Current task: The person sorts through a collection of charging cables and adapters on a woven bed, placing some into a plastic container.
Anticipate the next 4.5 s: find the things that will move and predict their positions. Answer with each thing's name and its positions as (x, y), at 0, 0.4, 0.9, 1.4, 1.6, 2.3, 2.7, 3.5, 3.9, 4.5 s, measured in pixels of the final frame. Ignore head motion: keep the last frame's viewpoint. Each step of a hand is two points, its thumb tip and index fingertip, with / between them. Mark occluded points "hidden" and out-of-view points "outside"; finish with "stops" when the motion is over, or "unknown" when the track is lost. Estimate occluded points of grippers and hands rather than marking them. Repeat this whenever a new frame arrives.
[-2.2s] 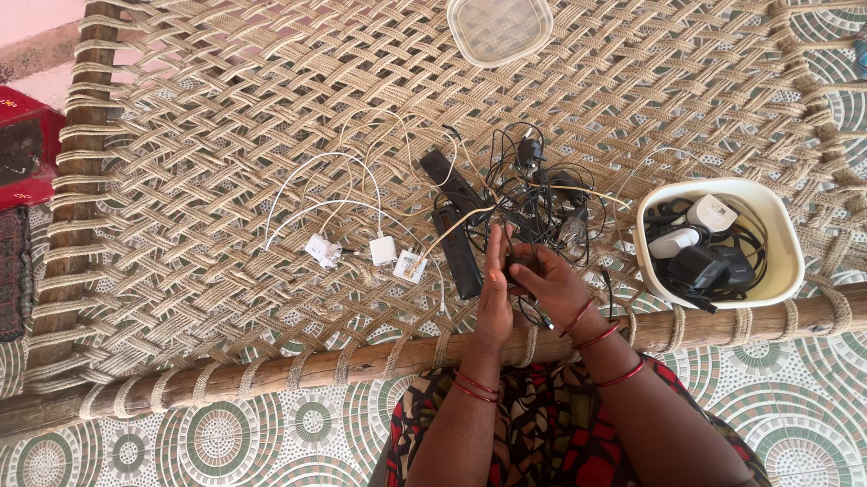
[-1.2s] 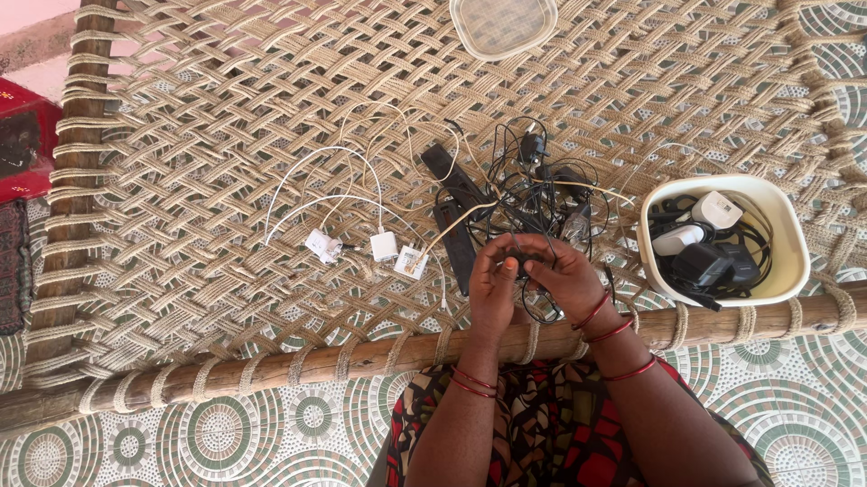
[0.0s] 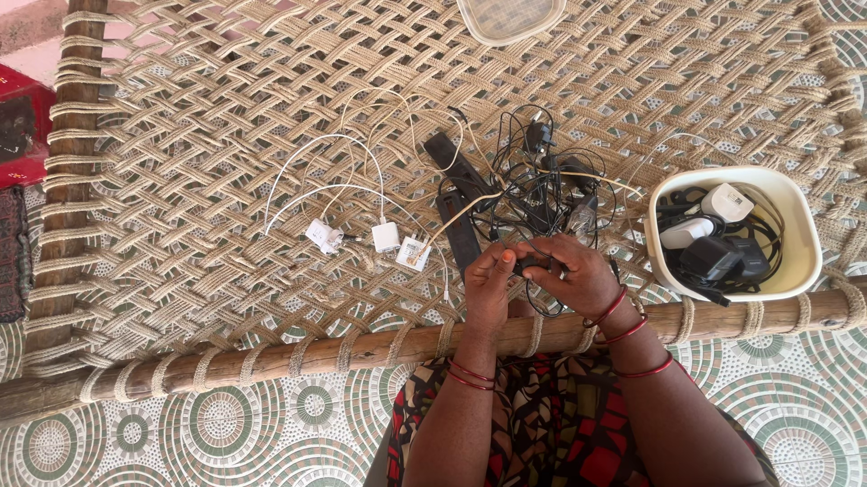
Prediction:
small black power adapter: (535, 262) (534, 257) (515, 251) (516, 247) (515, 244) (524, 249) (531, 246) (531, 250) (529, 250) (523, 243)
left hand: (507, 254)/(520, 255) (516, 259)/(527, 253) (482, 244)/(526, 245) (501, 248)/(507, 234) (505, 248)/(503, 233) (513, 255)/(512, 232) (523, 256)/(518, 232) (523, 255)/(510, 243) (524, 256)/(508, 244) (527, 260)/(517, 240)
right hand: (526, 275)/(526, 244) (529, 273)/(531, 237) (538, 267)/(529, 256) (552, 248)/(546, 233) (566, 230)/(561, 220) (564, 241)/(556, 238) (550, 246)/(549, 233) (555, 252)/(560, 248) (550, 262)/(555, 245) (553, 248)/(548, 237)

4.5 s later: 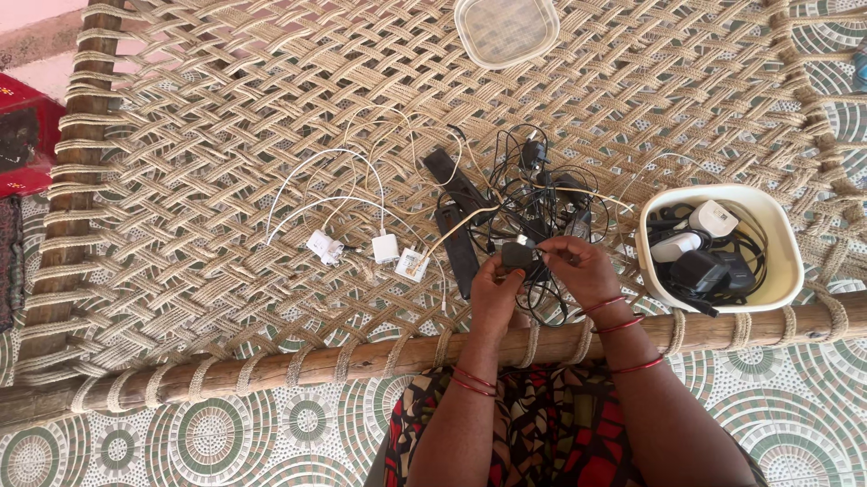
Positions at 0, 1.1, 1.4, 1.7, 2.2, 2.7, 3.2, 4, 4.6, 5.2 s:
small black power adapter: (518, 254) (716, 211) (729, 227) hidden hidden hidden hidden hidden hidden hidden
cream plastic container: (721, 249) (721, 249) (721, 249) (721, 249) (721, 249) (702, 254) (694, 242) (696, 233) stops
left hand: (521, 272)/(512, 252) (497, 261)/(512, 254) (507, 263)/(512, 252) (505, 262)/(507, 250) (512, 266)/(510, 252) (514, 267)/(511, 260) (514, 272)/(510, 259) (511, 307)/(500, 291) (523, 327)/(503, 317) (521, 273)/(524, 269)
right hand: (547, 259)/(542, 249) (737, 225)/(739, 211) (746, 228)/(746, 221) (776, 226)/(770, 221) (725, 233)/(719, 227) (769, 264)/(786, 238) (748, 271)/(776, 252) (592, 321)/(584, 310) (778, 320)/(784, 300) (595, 263)/(591, 253)

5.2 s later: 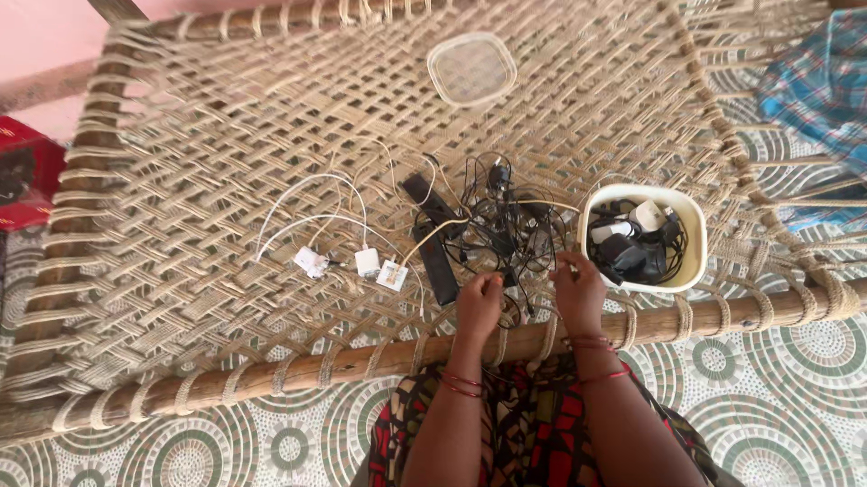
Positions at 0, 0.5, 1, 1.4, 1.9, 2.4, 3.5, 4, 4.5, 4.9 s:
black and gray charger with cable: (543, 250) (537, 261) (538, 267) (540, 266) (542, 266) (520, 266) (515, 269) (507, 280) (435, 251) (428, 249)
left hand: (498, 278)/(501, 275) (507, 289)/(517, 284) (528, 311)/(532, 304) (538, 315)/(544, 309) (543, 323)/(547, 316) (512, 274)/(508, 261) (505, 268)/(503, 271) (496, 280)/(492, 253) (424, 265)/(436, 241) (417, 261)/(425, 248)
right hand: (563, 264)/(560, 256) (546, 261)/(543, 251) (548, 265)/(543, 257) (546, 264)/(553, 256) (544, 263)/(558, 252) (524, 270)/(528, 250) (524, 276)/(518, 254) (546, 257)/(572, 227) (496, 286)/(503, 268) (512, 282)/(516, 275)

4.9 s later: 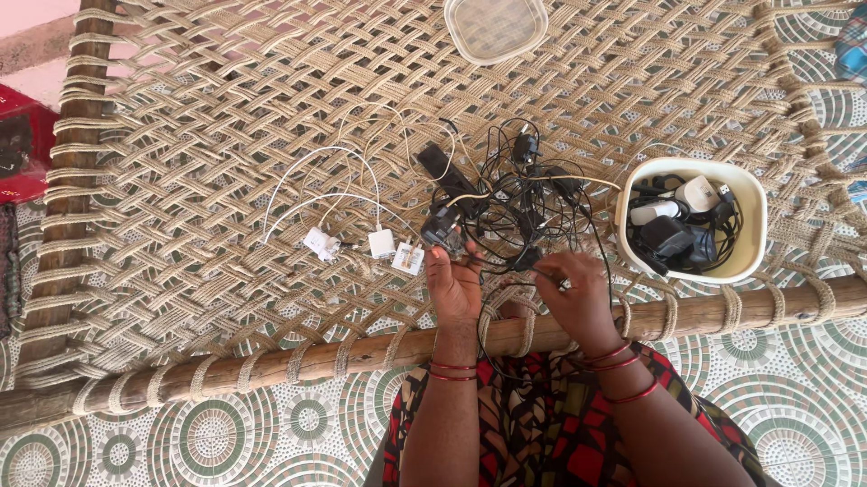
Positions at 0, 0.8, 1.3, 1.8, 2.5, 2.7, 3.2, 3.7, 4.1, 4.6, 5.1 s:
black and gray charger with cable: (444, 234) (535, 275) (496, 261) (495, 261) (530, 275) (529, 269) (495, 262) (499, 262) (468, 254) (514, 267) (522, 272)
left hand: (434, 251)/(442, 237) (524, 272)/(543, 271) (477, 249)/(505, 254) (481, 251)/(495, 242) (528, 264)/(538, 268) (534, 277)/(535, 273) (477, 249)/(501, 248) (485, 252)/(498, 245) (482, 243)/(465, 237) (527, 271)/(522, 258) (506, 266)/(530, 264)
right hand: (537, 277)/(542, 269) (549, 270)/(544, 259) (543, 271)/(537, 249) (523, 296)/(514, 266) (546, 274)/(543, 263) (550, 267)/(546, 253) (528, 285)/(519, 255) (516, 302)/(506, 274) (507, 329)/(491, 303) (551, 272)/(538, 262) (553, 263)/(546, 253)

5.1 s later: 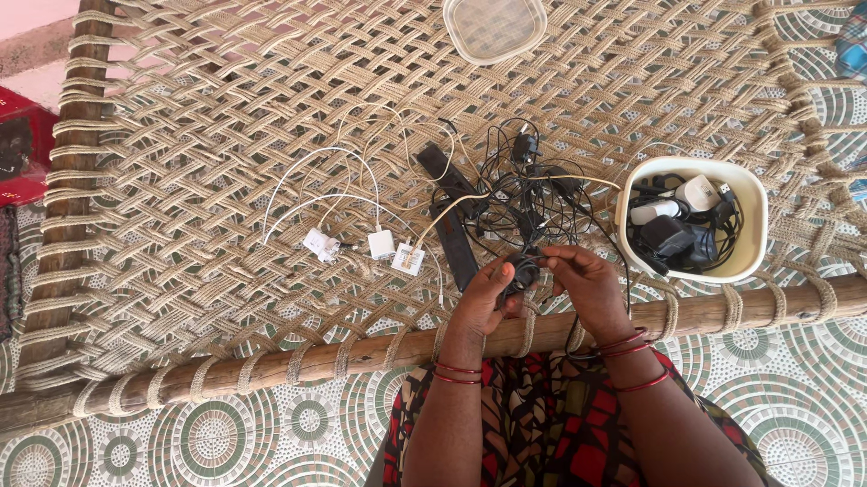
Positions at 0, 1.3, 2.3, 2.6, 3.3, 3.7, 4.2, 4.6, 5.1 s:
black and gray charger with cable: (520, 271) (499, 265) (486, 259) (501, 257) (509, 261) (516, 274) (508, 271) (467, 259) (486, 259)
left hand: (503, 265)/(528, 263) (515, 260)/(509, 251) (466, 251)/(482, 237) (506, 255)/(499, 238) (511, 258)/(512, 248) (520, 272)/(526, 267) (490, 263)/(516, 258) (440, 250)/(484, 237) (503, 255)/(486, 244)
right hand: (551, 261)/(544, 252) (527, 296)/(515, 285) (518, 296)/(512, 264) (509, 309)/(509, 303) (521, 289)/(518, 280) (529, 283)/(528, 270) (549, 261)/(540, 251) (523, 289)/(510, 259) (517, 302)/(509, 289)

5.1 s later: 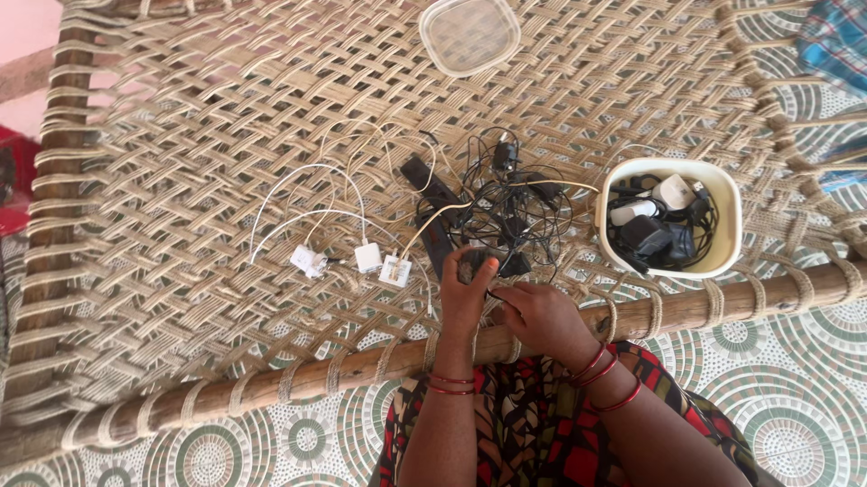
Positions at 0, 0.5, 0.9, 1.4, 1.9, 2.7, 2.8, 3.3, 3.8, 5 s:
black and gray charger with cable: (474, 265) (507, 288) (505, 277) (470, 267) (459, 282) (592, 387) (596, 396) (609, 438) (593, 441) (534, 372)
left hand: (490, 261)/(473, 251) (502, 272)/(514, 273) (499, 261)/(505, 260) (463, 254)/(466, 250) (442, 279)/(452, 256) (590, 398)/(599, 354) (594, 394)/(597, 363) (641, 435)/(605, 382) (614, 421)/(601, 397) (524, 355)/(528, 345)
right hand: (506, 306)/(497, 294) (526, 275)/(521, 265) (533, 267)/(528, 257) (579, 243)/(577, 237) (640, 243)/(639, 237) (618, 402)/(608, 350) (627, 411)/(613, 368) outside outside (576, 436)/(551, 407)

